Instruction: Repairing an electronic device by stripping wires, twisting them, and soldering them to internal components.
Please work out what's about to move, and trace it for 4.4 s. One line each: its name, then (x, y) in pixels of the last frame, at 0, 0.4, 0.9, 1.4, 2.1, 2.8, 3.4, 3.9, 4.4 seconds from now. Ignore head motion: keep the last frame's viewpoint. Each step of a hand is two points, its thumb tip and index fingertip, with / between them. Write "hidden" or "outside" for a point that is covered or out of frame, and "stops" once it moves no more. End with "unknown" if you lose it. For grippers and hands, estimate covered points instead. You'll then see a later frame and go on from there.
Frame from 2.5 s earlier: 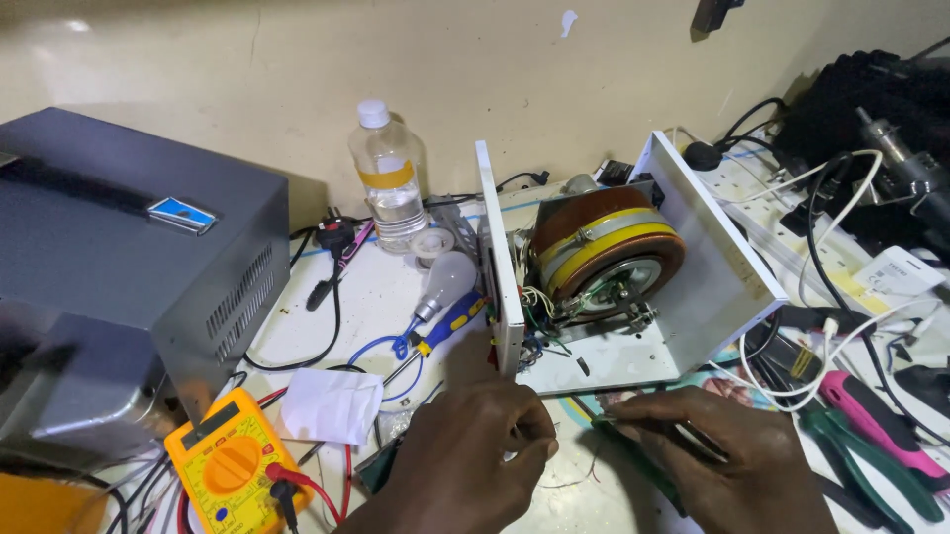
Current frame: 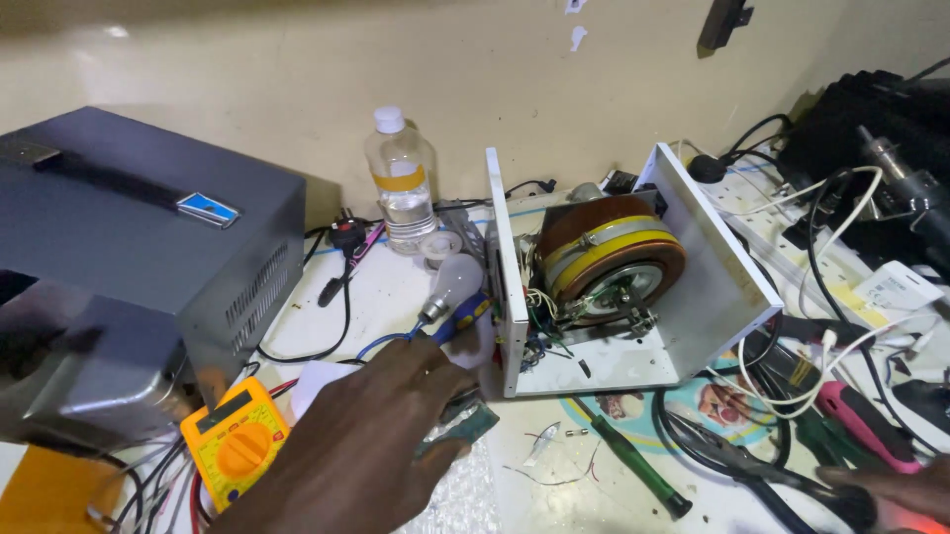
soldering iron with glowing orange handle: hidden (663, 418) (631, 394) (673, 443) (683, 453) (659, 415) stops
dark piece of sandpaper: (463, 426) (470, 427) (487, 452) (481, 457) (459, 467) (483, 429) (473, 424) (495, 456) (480, 440)
left hand: (464, 452)/(485, 382) (423, 455)/(471, 397) (469, 442)/(481, 430) (452, 481)/(476, 441) (467, 495)/(464, 461) (465, 453)/(500, 403) (464, 422)/(494, 385) (483, 448)/(516, 424) (465, 416)/(466, 392)

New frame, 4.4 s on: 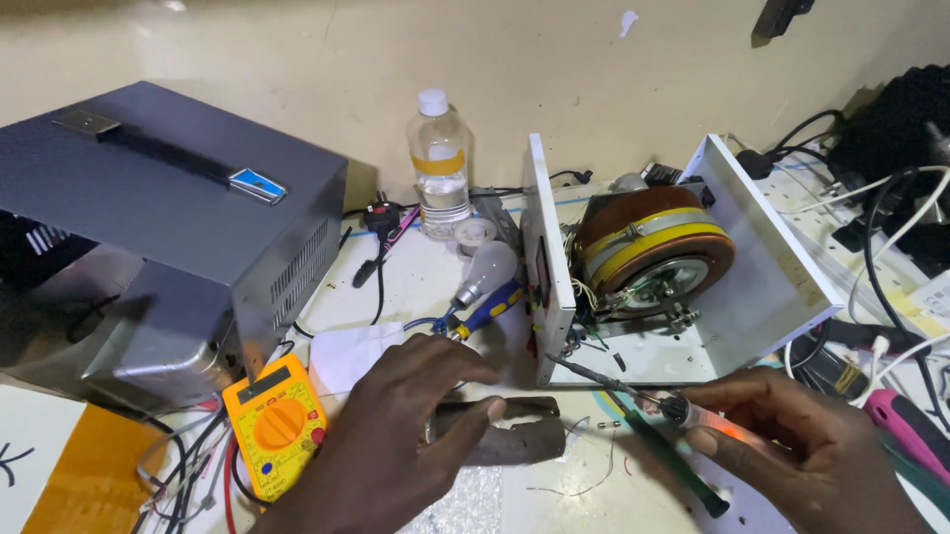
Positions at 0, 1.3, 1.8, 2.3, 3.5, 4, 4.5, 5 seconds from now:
soldering iron with glowing orange handle: (692, 415) (690, 412) (686, 407) (691, 408) (674, 425) (678, 430) (656, 434) (665, 436)
dark piece of sandpaper: (508, 433) (488, 415) (488, 415) (488, 415) (518, 420) (521, 417) stops
right hand: (692, 437)/(688, 406) (691, 437)/(688, 399) (686, 429)/(685, 394) (692, 431)/(688, 397) (693, 449)/(669, 435) (715, 451)/(675, 436) (685, 452)/(649, 444) (675, 447)/(659, 445)

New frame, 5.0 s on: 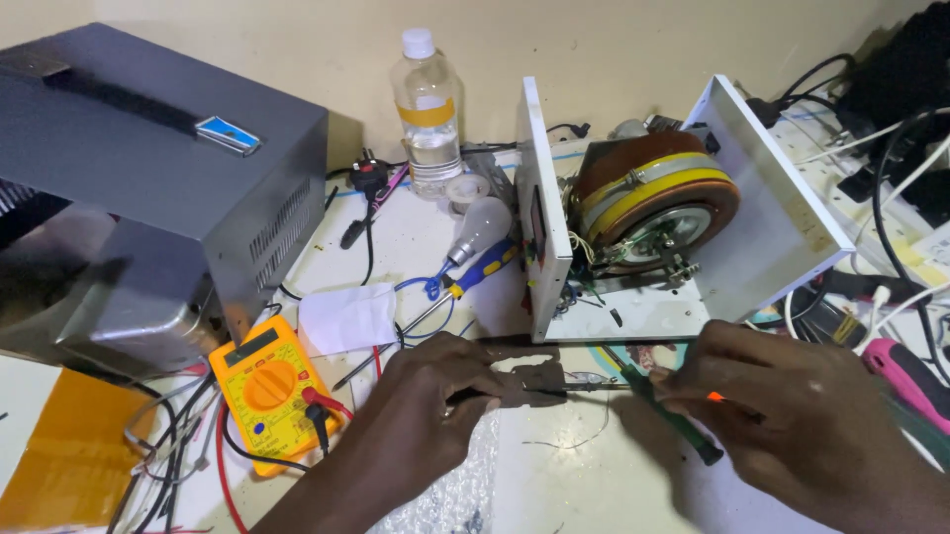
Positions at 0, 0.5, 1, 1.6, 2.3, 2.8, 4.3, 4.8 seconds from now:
soldering iron with glowing orange handle: (671, 392) (682, 387) (678, 387) (678, 379) (641, 380) (791, 426) (797, 413) (794, 444)
dark piece of sandpaper: (527, 378) (521, 380) (525, 379) (527, 381) (533, 403) (520, 379) (460, 364) (460, 364)
left hand: (488, 401)/(517, 390) (489, 403)/(503, 398) (491, 405)/(502, 402) (494, 406)/(490, 407) (497, 421)/(510, 418) (503, 389)/(506, 377) (595, 403)/(572, 405) (600, 392)/(609, 366)
right hand: (680, 402)/(664, 400) (718, 405)/(664, 399) (696, 403)/(665, 401) (704, 398)/(666, 379) (681, 410)/(642, 384) (834, 458)/(811, 442) (805, 421)/(824, 397) (793, 453)/(826, 449)

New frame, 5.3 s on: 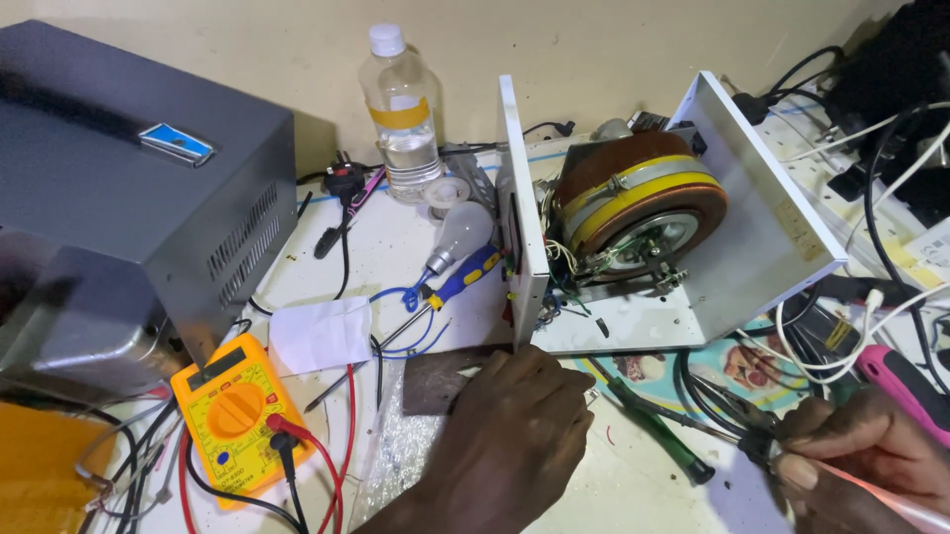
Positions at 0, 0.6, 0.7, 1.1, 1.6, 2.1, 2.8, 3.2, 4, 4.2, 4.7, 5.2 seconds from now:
soldering iron with glowing orange handle: (781, 454) (765, 456) (764, 455) (760, 454) (758, 455) (758, 454) (765, 460) (765, 458) (747, 428) stops
left hand: (583, 411)/(586, 403) (583, 410)/(576, 418) (583, 409)/(576, 418) (586, 411)/(581, 412) (586, 412)/(584, 408) (586, 414)/(587, 404) (588, 404)/(597, 389) (586, 406)/(585, 407) (576, 396)/(558, 412) stops
right hand: (775, 469)/(806, 462) (756, 457)/(786, 460) (754, 459)/(784, 463) (751, 456)/(776, 455) (747, 461)/(772, 457) (751, 468)/(769, 455) (757, 470)/(779, 463) (757, 474)/(777, 462) (741, 440)/(746, 414) stops

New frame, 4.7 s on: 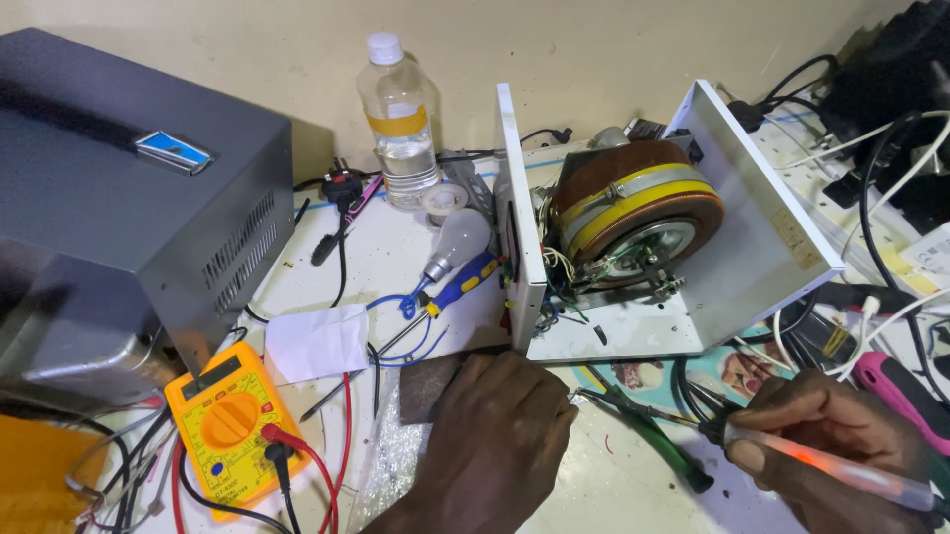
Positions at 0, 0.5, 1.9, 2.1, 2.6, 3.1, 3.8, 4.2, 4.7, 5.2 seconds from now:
soldering iron with glowing orange handle: (739, 435) (738, 436) (738, 438) (741, 437) (779, 429) (776, 428) (769, 431) (781, 434) (785, 439) (780, 455)
left hand: (570, 405)/(556, 419) (569, 406)/(556, 421) (570, 404)/(553, 424) (571, 407)/(554, 419) (571, 480)/(539, 472) (540, 402)/(533, 417) (516, 401)/(530, 416) (526, 416)/(530, 421) (518, 417)/(552, 418) (527, 406)/(556, 420)
right hand: (735, 450)/(741, 423) (732, 448)/(737, 420) (730, 447)/(739, 427) (735, 450)/(742, 425) (767, 434)/(776, 422) (771, 437)/(774, 416) (765, 441)/(769, 419) (775, 439)/(778, 421) (781, 446)/(793, 426) (770, 473)/(792, 444)

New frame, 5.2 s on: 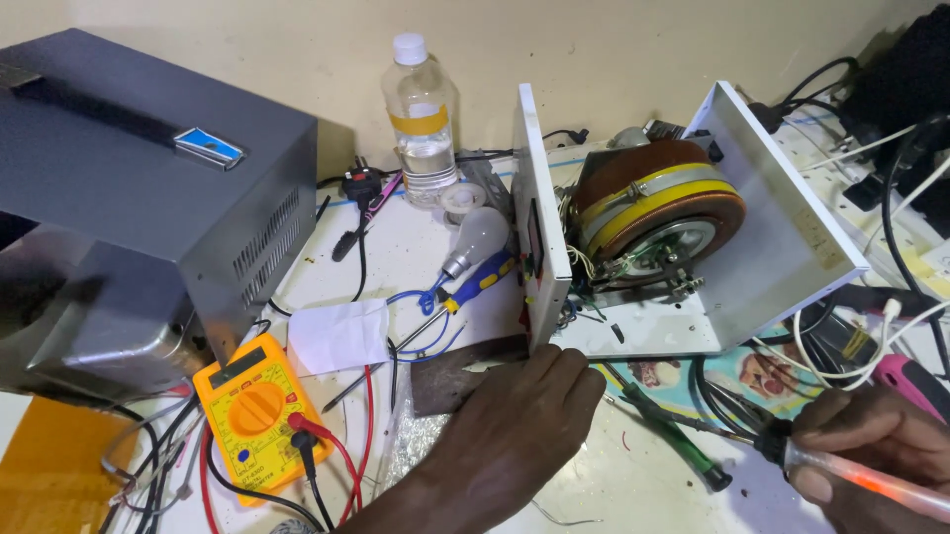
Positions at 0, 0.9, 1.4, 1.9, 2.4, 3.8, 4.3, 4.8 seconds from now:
left hand: (544, 399)/(574, 413) (550, 398)/(577, 415) (550, 398)/(577, 415) (555, 397)/(578, 415) (554, 397)/(577, 415) (561, 397)/(579, 412) (543, 414)/(591, 389) (557, 417)/(580, 412)

